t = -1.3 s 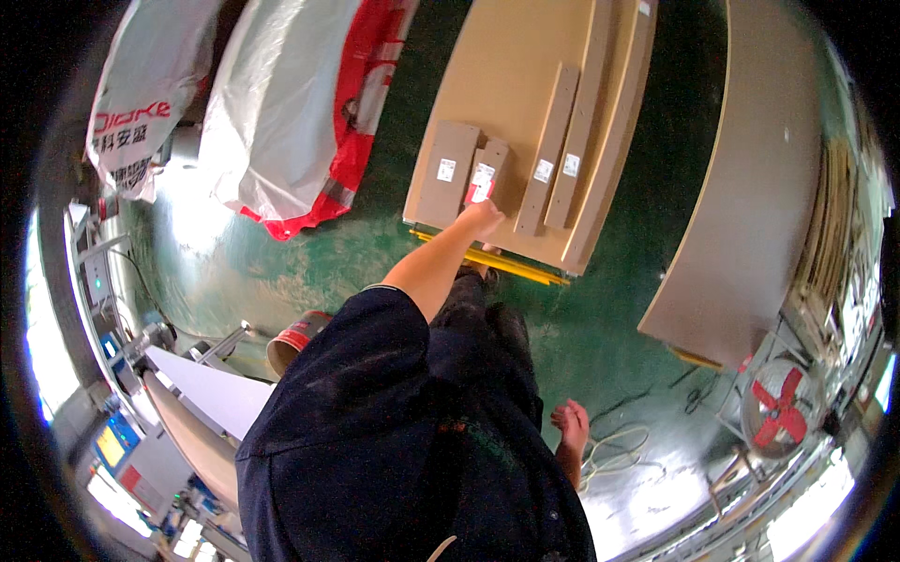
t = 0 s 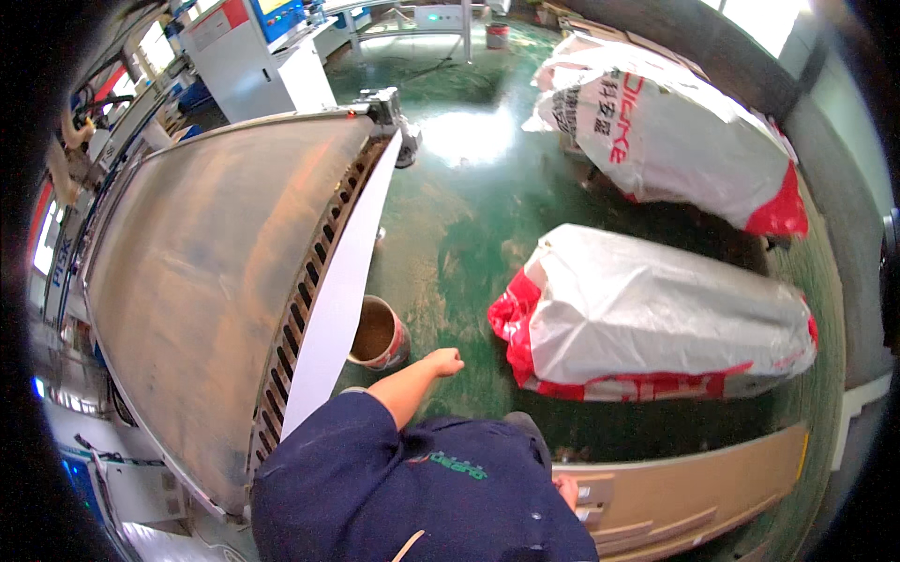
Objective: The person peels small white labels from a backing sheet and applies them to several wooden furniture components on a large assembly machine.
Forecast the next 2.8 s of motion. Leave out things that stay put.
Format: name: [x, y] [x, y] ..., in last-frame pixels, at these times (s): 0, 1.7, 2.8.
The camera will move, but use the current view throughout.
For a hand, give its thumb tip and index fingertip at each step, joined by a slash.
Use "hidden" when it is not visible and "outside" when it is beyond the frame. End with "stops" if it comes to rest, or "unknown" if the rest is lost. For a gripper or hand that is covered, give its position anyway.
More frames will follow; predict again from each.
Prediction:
left hand: [461, 366]/[457, 363] [437, 137]/[432, 145] [488, 47]/[486, 51]
right hand: [562, 478]/[562, 475] [558, 145]/[558, 147] [551, 71]/[551, 71]

